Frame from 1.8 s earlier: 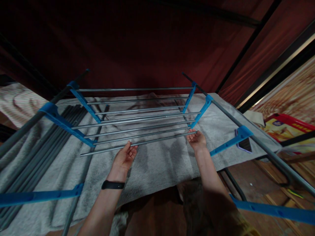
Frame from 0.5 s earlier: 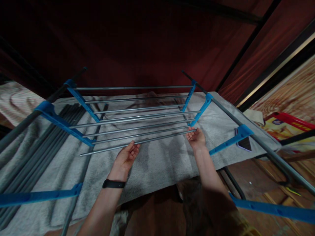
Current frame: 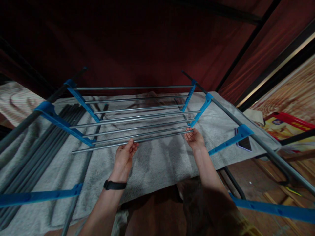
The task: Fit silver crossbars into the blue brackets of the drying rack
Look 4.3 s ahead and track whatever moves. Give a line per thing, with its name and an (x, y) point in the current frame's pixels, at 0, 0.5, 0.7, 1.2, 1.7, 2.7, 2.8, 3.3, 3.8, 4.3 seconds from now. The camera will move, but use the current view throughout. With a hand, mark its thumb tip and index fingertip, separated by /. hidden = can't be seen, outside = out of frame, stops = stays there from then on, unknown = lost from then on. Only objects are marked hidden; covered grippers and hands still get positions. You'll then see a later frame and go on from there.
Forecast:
silver metal crossbar: (139, 140) (138, 140) (137, 140) (148, 137) (149, 136) (151, 136) (151, 136) (148, 135) (143, 135) (142, 135)
left hand: (133, 140)/(131, 143) (135, 138)/(134, 143) (134, 137)/(133, 142) (114, 139)/(119, 139) (99, 143)/(98, 142) (101, 141)/(104, 141) (100, 141)/(105, 141) (110, 135)/(110, 138) (129, 135)/(127, 134) (130, 135)/(128, 136)
right hand: (193, 130)/(192, 129) (185, 131)/(186, 130) (185, 131)/(186, 130) (192, 130)/(192, 130) (192, 130)/(193, 130) (185, 131)/(186, 130) (184, 132)/(185, 130) (181, 131)/(182, 130) (179, 131)/(180, 131) (177, 132)/(179, 131)

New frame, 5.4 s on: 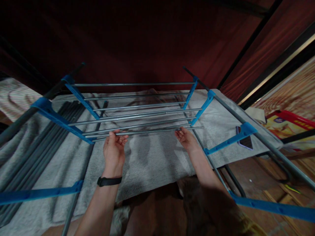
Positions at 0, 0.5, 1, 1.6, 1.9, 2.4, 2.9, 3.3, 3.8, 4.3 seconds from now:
silver metal crossbar: (149, 132) (150, 132) (151, 132) (157, 132) (156, 132) (158, 132) (159, 132) (161, 132) (162, 132) (157, 132)
left hand: (112, 131)/(119, 132) (111, 131)/(118, 133) (110, 132)/(118, 134) (102, 138)/(112, 137) (101, 139)/(109, 138) (99, 140)/(109, 139) (100, 141)/(107, 139) (101, 139)/(109, 138) (105, 138)/(113, 138) (114, 136)/(118, 137)
right hand: (181, 128)/(182, 128) (180, 129)/(182, 128) (182, 129)/(183, 128) (184, 129)/(185, 128) (189, 129)/(189, 127) (192, 128)/(191, 127) stops

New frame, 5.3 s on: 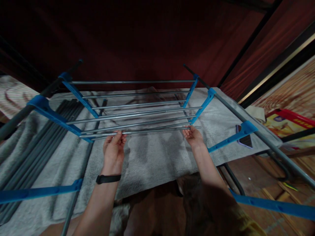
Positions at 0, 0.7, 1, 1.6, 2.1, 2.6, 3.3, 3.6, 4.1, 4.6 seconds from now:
silver metal crossbar: (143, 131) (139, 132) (136, 132) (135, 132) (136, 133) (134, 132) (136, 133) (139, 132) (144, 132) (147, 132)
left hand: (123, 133)/(117, 136) (131, 133)/(128, 132) (132, 134)/(129, 134) (128, 132)/(126, 134) (129, 133)/(126, 134) (131, 133)/(128, 133) (134, 133)/(132, 134) (134, 133)/(132, 134) (129, 132)/(128, 135) (129, 132)/(129, 135)
right hand: (190, 127)/(191, 127) (187, 128)/(189, 125) (186, 128)/(188, 125) (192, 127)/(191, 126) (194, 127)/(191, 126) (187, 126)/(187, 126) (175, 129)/(177, 127) (176, 128)/(178, 128) (178, 127)/(180, 127) (175, 127)/(178, 128)

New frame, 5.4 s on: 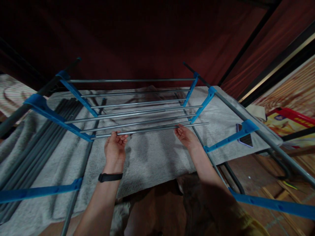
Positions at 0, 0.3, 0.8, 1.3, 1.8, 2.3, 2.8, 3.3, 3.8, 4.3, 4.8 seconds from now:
silver metal crossbar: (156, 130) (157, 129) (162, 129) (165, 128) (166, 128) (168, 128) (170, 127) (171, 127) (174, 126) stops
left hand: (114, 132)/(119, 133) (116, 132)/(121, 133) (113, 132)/(113, 134) (114, 133)/(114, 132) (118, 131)/(117, 136) (118, 130)/(117, 136) (117, 132)/(118, 133) (121, 131)/(121, 133) (132, 134)/(127, 132) (136, 138)/(134, 134) (132, 139)/(135, 135)

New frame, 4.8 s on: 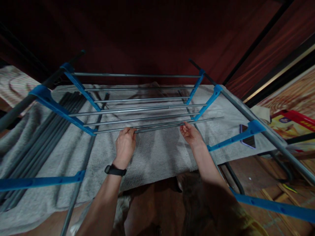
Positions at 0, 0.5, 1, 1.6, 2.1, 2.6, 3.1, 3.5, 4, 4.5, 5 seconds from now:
silver metal crossbar: (179, 125) (178, 126) (180, 125) (180, 125) (180, 126) (180, 125) (181, 125) (180, 125) (175, 125) (173, 125) (168, 124)
left hand: (134, 135)/(138, 131) (135, 136)/(138, 131) (136, 136)/(139, 131) (136, 136)/(139, 132) (136, 136)/(140, 132) (137, 136)/(140, 132) (137, 136)/(141, 132) (136, 134)/(139, 131) (136, 132)/(131, 126) (134, 129)/(133, 128) (126, 126)/(126, 129)

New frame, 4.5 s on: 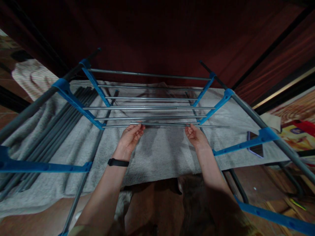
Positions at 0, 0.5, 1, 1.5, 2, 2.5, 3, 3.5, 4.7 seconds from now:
silver metal crossbar: (179, 125) (175, 125) (171, 125) (170, 125) (165, 126) (162, 125) (161, 126) (159, 126) (155, 126)
left hand: (141, 126)/(140, 125) (134, 123)/(133, 126) (129, 122)/(129, 126) (137, 124)/(134, 127) (135, 124)/(132, 127) (132, 124)/(130, 128) (139, 126)/(136, 126) (137, 126)/(133, 128) (132, 124)/(130, 128)

